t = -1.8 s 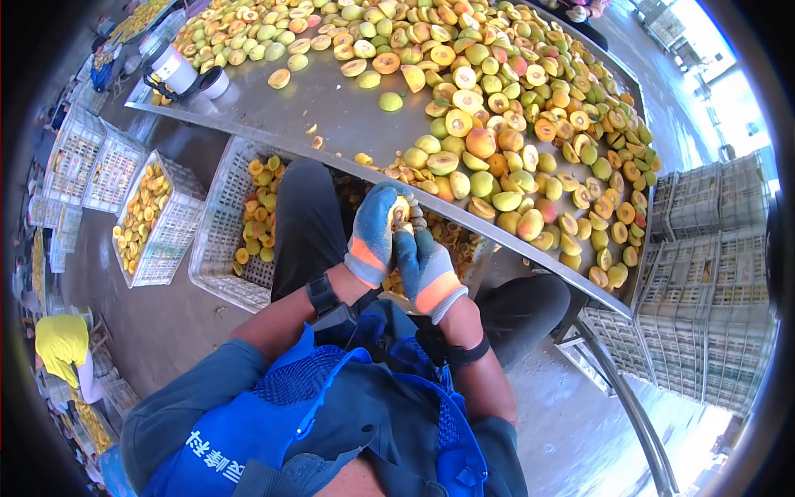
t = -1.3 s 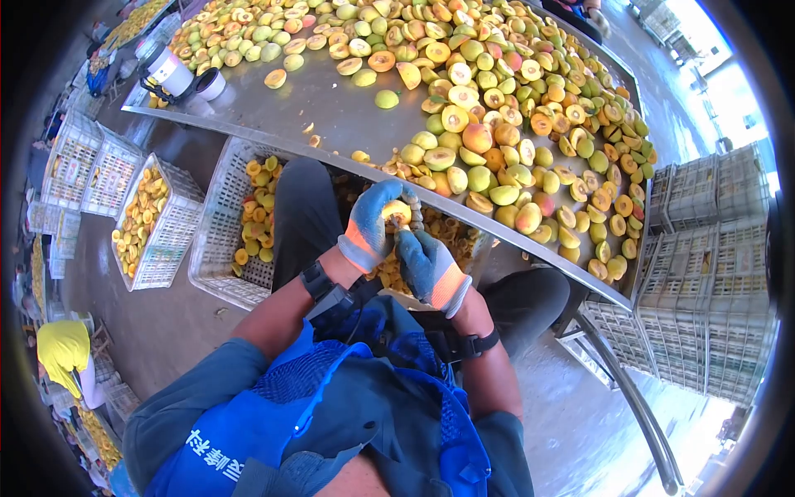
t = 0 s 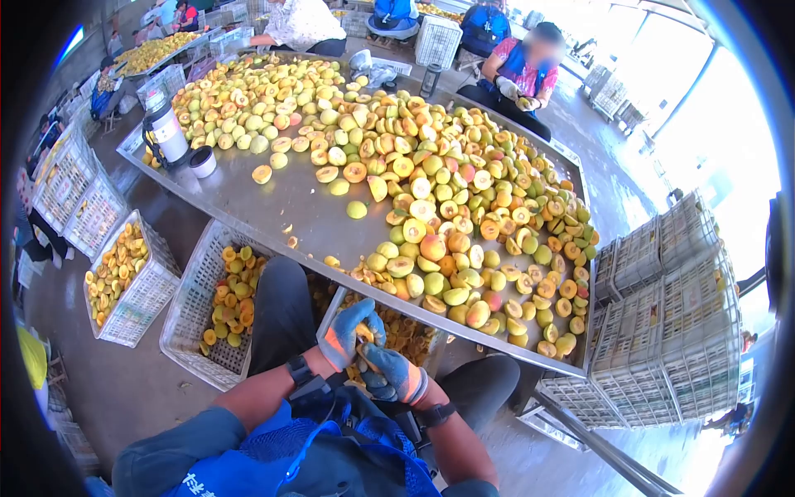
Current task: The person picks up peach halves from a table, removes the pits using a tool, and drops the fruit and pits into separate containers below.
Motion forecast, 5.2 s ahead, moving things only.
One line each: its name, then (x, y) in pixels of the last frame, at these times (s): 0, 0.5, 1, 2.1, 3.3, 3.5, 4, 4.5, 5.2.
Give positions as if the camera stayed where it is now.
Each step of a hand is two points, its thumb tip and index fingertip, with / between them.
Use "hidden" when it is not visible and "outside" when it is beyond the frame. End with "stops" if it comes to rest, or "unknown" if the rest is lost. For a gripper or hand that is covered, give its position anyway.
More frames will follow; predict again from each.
metal pitting tool: (361, 349) (355, 352) (369, 347) (401, 333) (363, 313) (363, 312) (363, 313) (366, 317) (360, 324)
yellow-orange peach half: (364, 333) (360, 334) (209, 259) hidden hidden hidden hidden hidden hidden
pale green peach half: (375, 262) (375, 262) (375, 262) (354, 252) (361, 301) (362, 299) (362, 303) (367, 305) (364, 313)
left hand: (365, 301)/(374, 329) (363, 309)/(374, 309) (218, 248)/(218, 252) (347, 242)/(365, 237) (366, 303)/(365, 290) (353, 288)/(367, 289) (352, 285)/(368, 294) (355, 285)/(371, 294) (354, 289)/(371, 305)
right hand: (369, 346)/(364, 369) (365, 351)/(360, 374) (364, 363)/(371, 363) (396, 345)/(392, 349) (364, 321)/(359, 323) (363, 321)/(361, 325) (362, 323)/(358, 327) (364, 326)/(360, 329) (368, 326)/(360, 348)

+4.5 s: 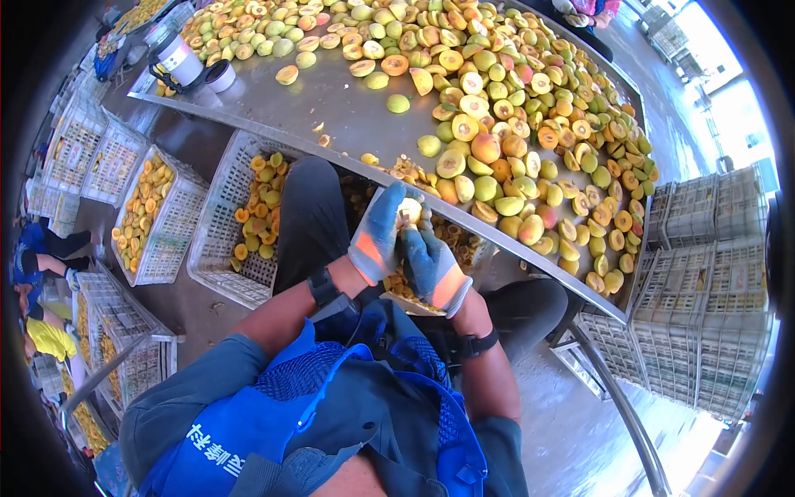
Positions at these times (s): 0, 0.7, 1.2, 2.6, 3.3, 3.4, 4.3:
metal pitting tool: (407, 224) (400, 232) (400, 237) (397, 251) (405, 252) (406, 253) (435, 262)
pale green peach half: (409, 210) (405, 219) (406, 226) (399, 235) hidden hidden hidden
left hand: (396, 186)/(414, 197) (394, 190)/(414, 209) (396, 195)/(415, 219) (393, 213)/(403, 224) (336, 202)/(333, 182) (395, 243)/(397, 227) (453, 174)/(452, 148)
right hand: (405, 235)/(399, 238) (410, 235)/(398, 261) (405, 240)/(396, 264) (391, 260)/(400, 264) (404, 262)/(419, 267) (403, 264)/(418, 268) (433, 263)/(440, 269)

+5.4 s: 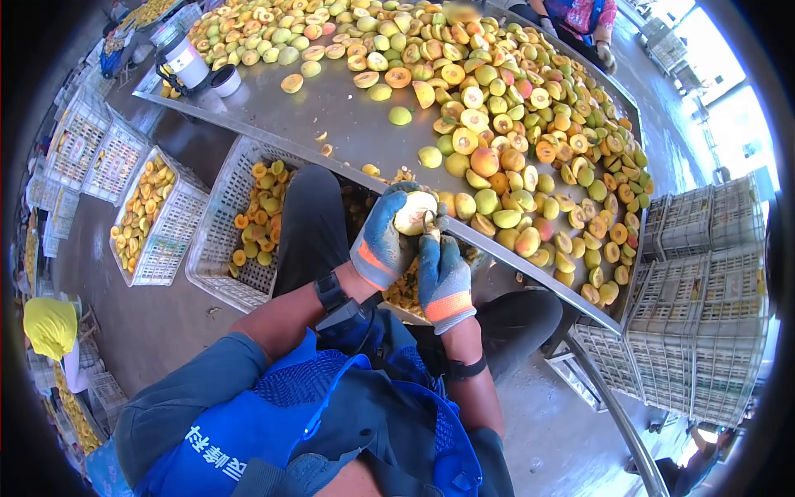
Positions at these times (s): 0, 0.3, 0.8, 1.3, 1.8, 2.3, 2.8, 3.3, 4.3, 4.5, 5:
metal pitting tool: (431, 226) (429, 233) (430, 235) (430, 241) (420, 239) (412, 244) (392, 238) (387, 239) (389, 259) (392, 259) (391, 269)
large pale yellow peach half: (415, 212) (416, 222) (427, 223) (427, 227) (415, 233) (409, 232) (391, 222) (382, 224) (392, 242) (399, 240) (400, 255)
left hand: (396, 195)/(421, 190) (403, 205)/(425, 201) (413, 206)/(427, 198) (419, 211)/(434, 203) (406, 212)/(421, 208) (402, 218)/(414, 211) (384, 214)/(396, 209) (386, 223)/(396, 221) (387, 217)/(397, 232) (396, 217)/(406, 233) (406, 232)/(412, 251)
right hand: (428, 242)/(430, 245) (423, 244)/(419, 248) (435, 240)/(414, 253) (439, 243)/(417, 261) (420, 245)/(406, 257) (418, 246)/(400, 264) (392, 244)/(387, 257) (383, 243)/(380, 261) (393, 255)/(383, 281) (400, 255)/(389, 281) (398, 265)/(391, 291)

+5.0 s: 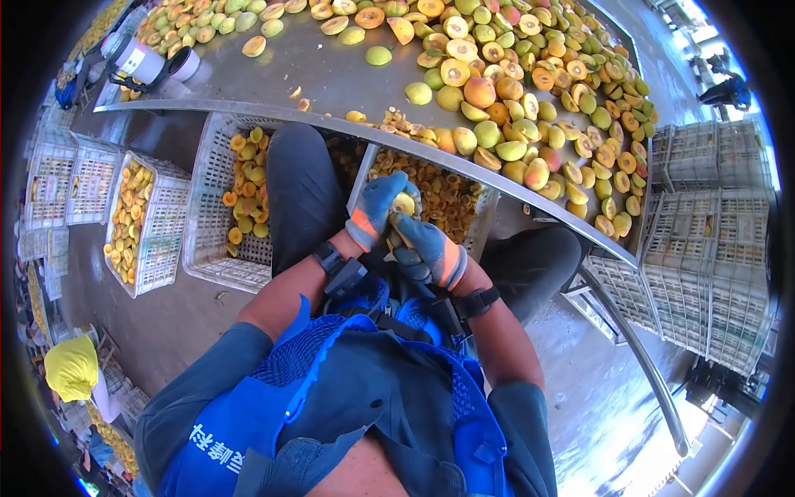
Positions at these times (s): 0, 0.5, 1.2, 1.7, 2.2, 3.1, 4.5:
metal pitting tool: (395, 221) (396, 223) (417, 239) (451, 227) (466, 200) (417, 188) (418, 192)
yellow peach half: (465, 140) (465, 140) (465, 140) (471, 142) (433, 129) (409, 177) (413, 180)
left hand: (405, 177)/(414, 197) (399, 169)/(413, 188) (235, 136)/(226, 125) (469, 152)/(475, 129) (419, 106)/(443, 117) (404, 166)/(414, 158) (400, 163)/(419, 160)
right hand: (401, 216)/(398, 245) (405, 226)/(397, 254) (416, 243)/(428, 249) (451, 236)/(452, 240) (457, 220)/(451, 219) (415, 200)/(415, 207) (414, 201)/(417, 205)

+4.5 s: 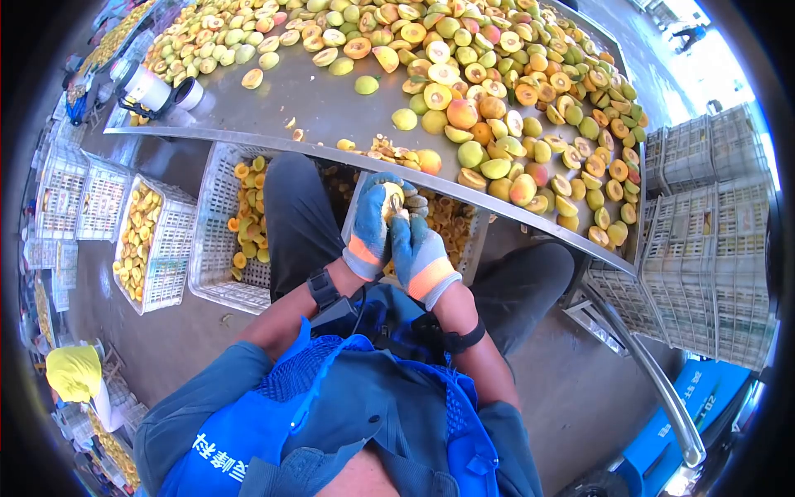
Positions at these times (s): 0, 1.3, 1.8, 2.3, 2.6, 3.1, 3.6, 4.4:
metal pitting tool: (399, 212) (383, 226) (382, 234) (388, 245) (407, 231) (411, 252) (439, 255) (404, 213)
yellow peach half: (391, 201) (382, 215) (387, 223) (392, 228) (282, 183) hidden hidden hidden
orange blushed peach half: (427, 162) (427, 162) (427, 162) (427, 162) (427, 162) (427, 160) (428, 153) (386, 203)
left hand: (378, 186)/(397, 182) (367, 186)/(391, 197) (377, 192)/(397, 209) (384, 199)/(403, 215) (266, 162)/(285, 163) (424, 169)/(422, 145) (436, 164)/(435, 137) (361, 187)/(388, 176)
right hand: (394, 221)/(399, 225) (393, 228)/(382, 257) (391, 237)/(382, 267) (402, 239)/(387, 267) (394, 249)/(398, 246) (412, 252)/(417, 260) (442, 261)/(438, 269) (398, 229)/(403, 233)

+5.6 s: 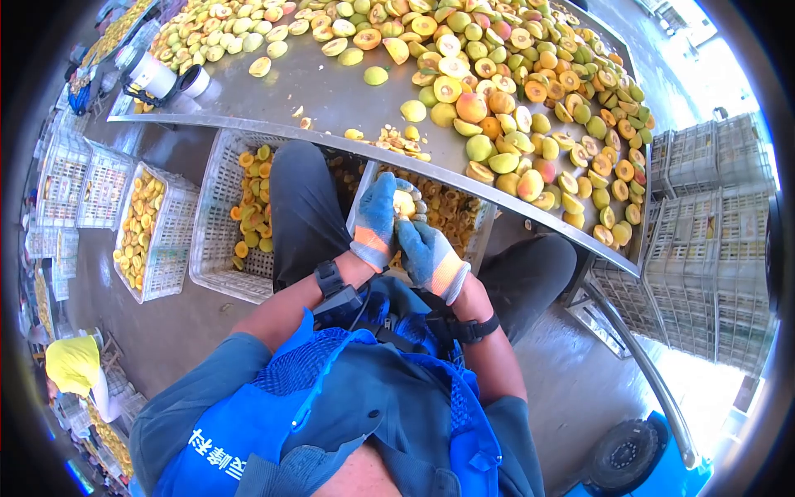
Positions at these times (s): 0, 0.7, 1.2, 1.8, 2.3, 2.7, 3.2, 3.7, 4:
metal pitting tool: (401, 217) (405, 239) (396, 234) (418, 238) (424, 236) (439, 187) (417, 182) (409, 193) (406, 198)
orange blushed peach half: (402, 204) (412, 221) (402, 220) (263, 153) hidden hidden hidden hidden hidden
yellow-green peach half: (414, 111) (414, 111) (414, 111) (414, 111) (416, 111) (402, 119) (406, 172) (404, 180) (403, 184)
left hand: (387, 174)/(408, 187) (401, 193)/(422, 210) (390, 190)/(412, 209) (276, 145)/(273, 137) (423, 114)/(417, 95) (388, 100)/(415, 103) (396, 156)/(415, 152) (384, 153)/(410, 162) (384, 160)/(407, 169)
right hand: (398, 225)/(393, 239) (413, 234)/(404, 261) (402, 238)/(397, 265) (416, 243)/(428, 252) (423, 244)/(430, 248) (438, 201)/(432, 206) (415, 193)/(418, 193) (406, 205)/(411, 203) (404, 215)/(403, 211)

